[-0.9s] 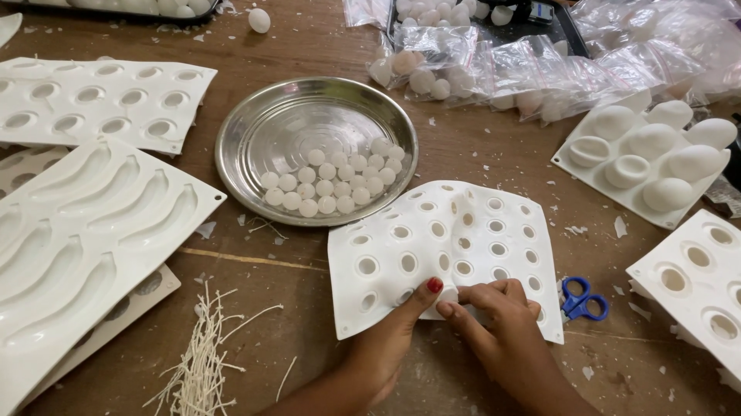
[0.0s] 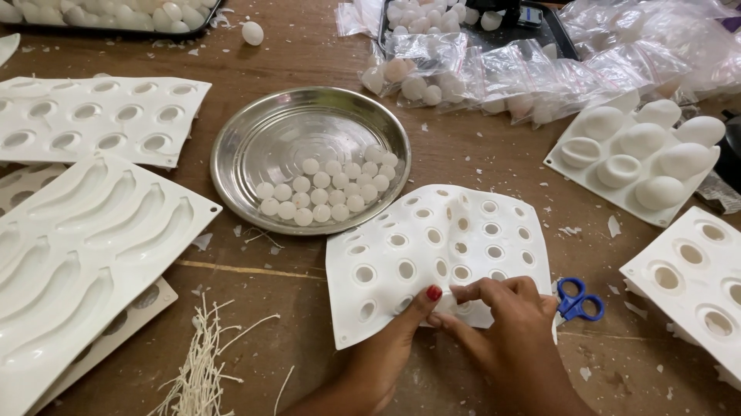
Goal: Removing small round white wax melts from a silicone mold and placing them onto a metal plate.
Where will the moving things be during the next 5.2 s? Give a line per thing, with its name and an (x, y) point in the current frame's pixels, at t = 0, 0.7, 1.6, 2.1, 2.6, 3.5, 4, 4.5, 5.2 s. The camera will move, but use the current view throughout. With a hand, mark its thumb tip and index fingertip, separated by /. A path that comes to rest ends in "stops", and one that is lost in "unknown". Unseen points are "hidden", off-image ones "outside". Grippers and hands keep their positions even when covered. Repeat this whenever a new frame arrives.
white silicone mold with small round cavities: (442, 257) (446, 257) (446, 257) (441, 270) (439, 273) (434, 277) (445, 276) (457, 275) (464, 251)
small round white wax melt: hidden (448, 304) (513, 268) (414, 167) hidden hidden hidden hidden hidden
left hand: (433, 293)/(436, 285) (431, 291)/(431, 275) (430, 290)/(431, 287) (447, 320)/(435, 309) unknown
right hand: (435, 324)/(461, 295) (452, 319)/(452, 287) (511, 277)/(507, 254) (410, 178)/(415, 167) (368, 147)/(371, 141) (408, 176)/(406, 170) (378, 131)/(364, 134) (425, 153)/(416, 155) (517, 315)/(509, 272)

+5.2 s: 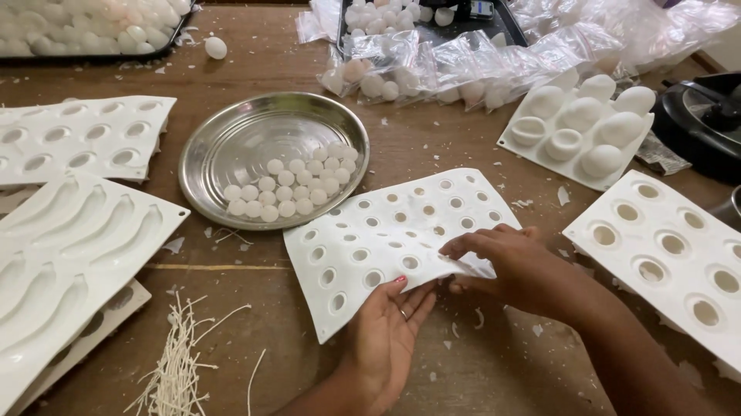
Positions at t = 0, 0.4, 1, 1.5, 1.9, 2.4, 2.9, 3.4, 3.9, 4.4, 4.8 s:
white silicone mold with small round cavities: (399, 240) (408, 239) (438, 262) (469, 264) (456, 261) (442, 247) (436, 243) (436, 245) (427, 238) (422, 234) (420, 231)
left hand: (398, 279)/(414, 268) (429, 266)/(411, 248) (434, 308)/(441, 297) (452, 308)/(460, 309) (423, 283)/(429, 284) (396, 262)/(404, 268) (402, 265)/(414, 281) (397, 266)/(412, 280) (400, 264)/(409, 273) (403, 260)/(416, 274) (397, 263)/(413, 280)
right hand: (451, 295)/(445, 256) (452, 284)/(461, 275) (473, 322)/(472, 314) (483, 345)/(488, 333) (453, 320)/(460, 277) (418, 304)/(435, 262) (418, 299)/(430, 261) (422, 298)/(436, 270) (428, 292)/(434, 274) (434, 298)/(434, 270) (426, 295)/(431, 271)

